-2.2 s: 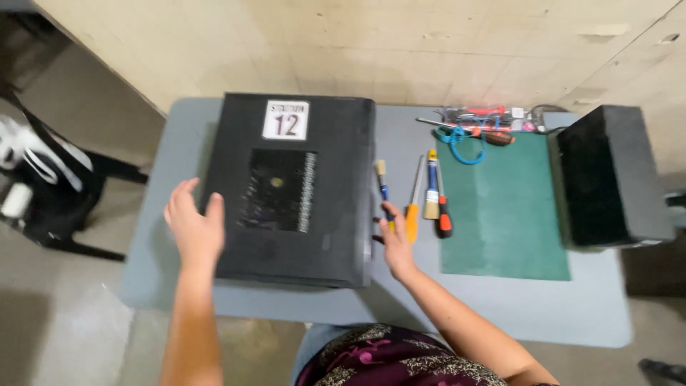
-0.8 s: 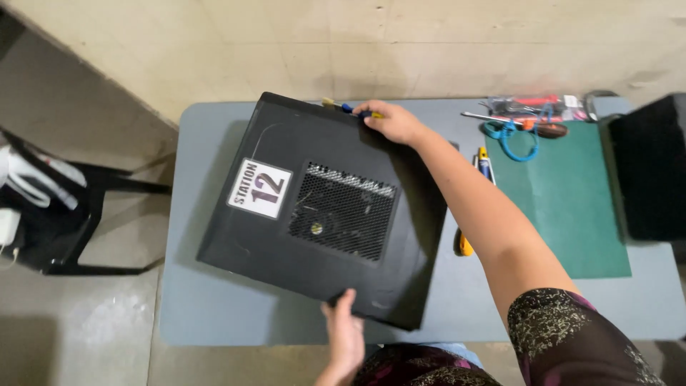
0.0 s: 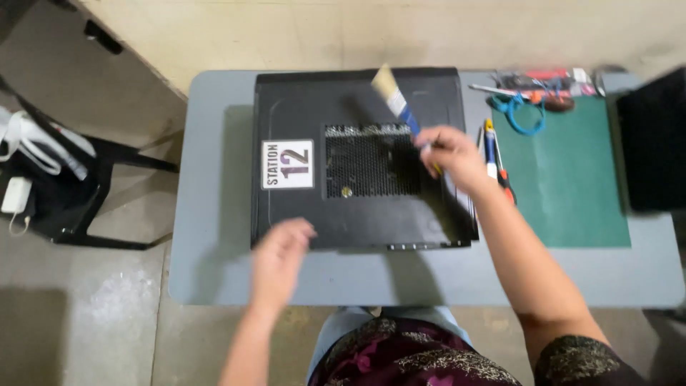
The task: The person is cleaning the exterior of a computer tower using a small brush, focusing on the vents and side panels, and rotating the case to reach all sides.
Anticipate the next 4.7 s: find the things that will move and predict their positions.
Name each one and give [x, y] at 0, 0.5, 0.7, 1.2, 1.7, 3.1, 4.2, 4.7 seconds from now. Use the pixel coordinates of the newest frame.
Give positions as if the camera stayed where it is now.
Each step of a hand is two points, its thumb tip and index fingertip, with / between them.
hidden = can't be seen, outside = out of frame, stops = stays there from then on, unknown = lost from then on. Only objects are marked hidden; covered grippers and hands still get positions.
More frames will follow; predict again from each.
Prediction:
small brush with blue and yellow handle: [407, 116] [359, 264] [432, 275] [270, 287] [272, 278] [344, 271] [303, 282] [326, 269]
left hand: [304, 235]/[312, 232] [278, 193]/[251, 176] [277, 192]/[250, 176] [277, 195]/[247, 173] [275, 194]/[250, 169] [271, 198]/[251, 170] stops
right hand: [419, 158]/[416, 143] [368, 284]/[366, 263] [434, 293]/[431, 280] [281, 304]/[281, 296] [282, 292]/[272, 295] [334, 293]/[328, 290] [306, 302]/[305, 290] [331, 280]/[325, 282]

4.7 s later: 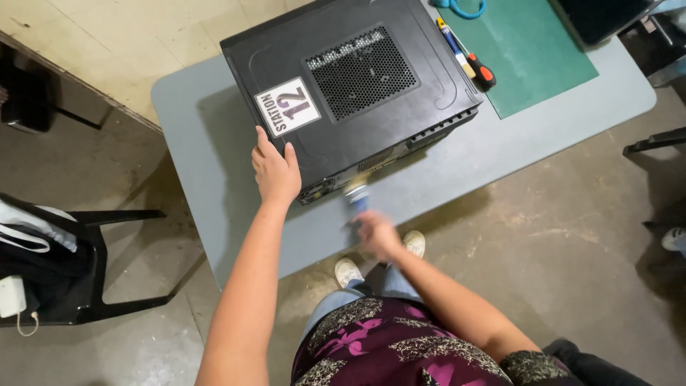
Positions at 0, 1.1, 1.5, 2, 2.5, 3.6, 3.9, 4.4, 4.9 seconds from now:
small brush with blue and yellow handle: [360, 206] [340, 221] [367, 202] [440, 173] [411, 188] [413, 177] [455, 153] [468, 152] [475, 152]
right hand: [369, 212]/[364, 217] [354, 226]/[349, 231] [369, 211]/[360, 215] [439, 181]/[430, 183] [415, 207]/[408, 202] [429, 191]/[416, 194] [454, 164]/[445, 170] [466, 168]/[462, 174] [472, 164]/[470, 170]

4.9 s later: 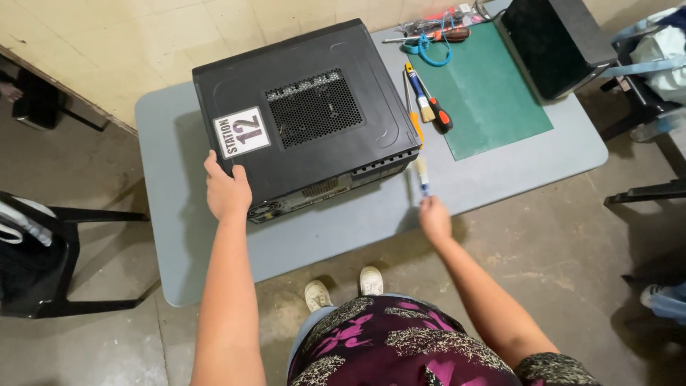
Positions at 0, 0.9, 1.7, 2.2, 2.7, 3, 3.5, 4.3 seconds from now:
small brush with blue and yellow handle: [426, 189] [350, 214] [426, 190] [330, 224] [322, 247] [439, 174] [384, 185] [390, 190]
right hand: [421, 200]/[421, 206] [355, 230]/[361, 231] [424, 206]/[416, 205] [338, 237]/[334, 237] [323, 266]/[324, 254] [445, 180]/[439, 175] [398, 196]/[395, 195] [394, 208]/[391, 200]

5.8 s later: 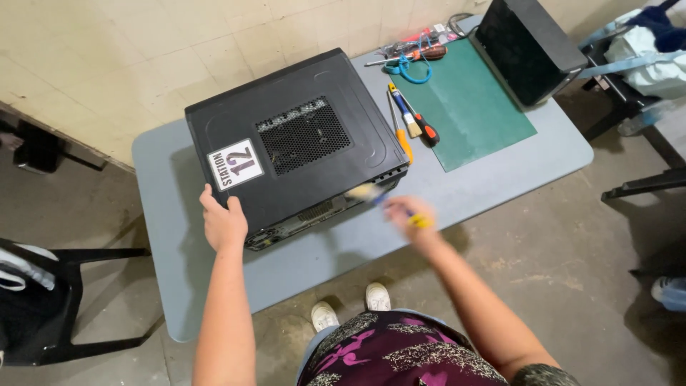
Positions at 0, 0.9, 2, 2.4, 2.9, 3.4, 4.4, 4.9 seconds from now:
small brush with blue and yellow handle: [388, 203] [394, 204] [409, 195] [419, 195] [292, 260] [306, 256] [352, 240] [372, 230]
right hand: [393, 210]/[388, 203] [393, 217]/[392, 213] [407, 205]/[404, 202] [418, 201]/[414, 195] [304, 273]/[299, 263] [305, 269]/[304, 264] [345, 255]/[343, 245] [363, 248]/[361, 239]

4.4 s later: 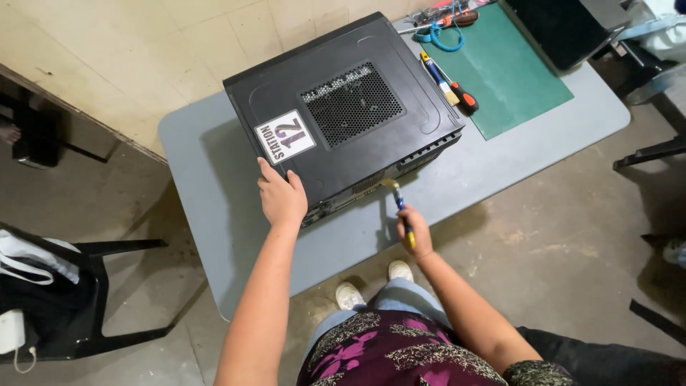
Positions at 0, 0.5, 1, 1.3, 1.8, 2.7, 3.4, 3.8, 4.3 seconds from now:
small brush with blue and yellow handle: [401, 208] [419, 198] [387, 212] [377, 216] [394, 209] [315, 255] [366, 223] [401, 208] [293, 261]
left hand: [288, 174]/[259, 162] [287, 173]/[258, 162] [286, 174]/[256, 162] [285, 175]/[257, 162] [285, 176]/[257, 162] [282, 179]/[256, 162] [270, 264]/[265, 252] [286, 271]/[286, 261] [301, 256]/[315, 259]
right hand: [394, 223]/[393, 214] [409, 216]/[408, 208] [385, 229]/[383, 219] [371, 236]/[372, 230] [386, 225]/[386, 218] [317, 281]/[317, 269] [366, 241]/[363, 233] [397, 226]/[393, 217] [306, 287]/[297, 270]

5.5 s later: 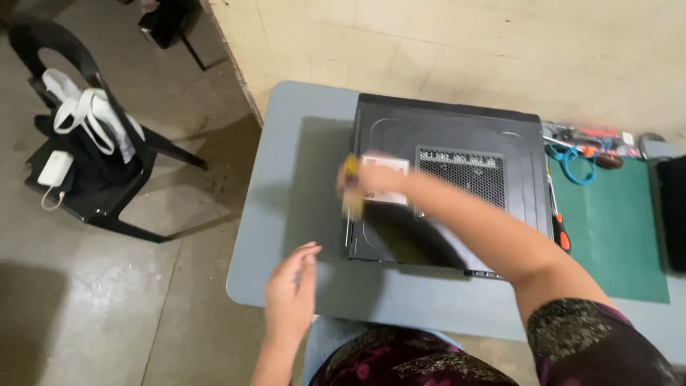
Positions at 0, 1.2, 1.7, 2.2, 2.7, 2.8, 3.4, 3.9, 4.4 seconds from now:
small brush with blue and yellow handle: [352, 188] [323, 134] [331, 138] [327, 127] [328, 135] [334, 123] [504, 270] [509, 326] [438, 315]
left hand: [310, 260]/[320, 250] [206, 213]/[222, 208] [177, 222]/[193, 218] [185, 219]/[199, 215] [200, 217]/[216, 215] [205, 218]/[221, 216] [294, 218]/[304, 208] [344, 243]/[354, 214] [344, 245]/[353, 215]
right hand: [352, 195]/[345, 194] [337, 134]/[339, 139] [341, 137]/[343, 143] [338, 138]/[342, 139] [342, 152]/[347, 154] [341, 127]/[344, 125] [495, 263]/[496, 264] [509, 299]/[508, 298] [437, 291]/[435, 286]

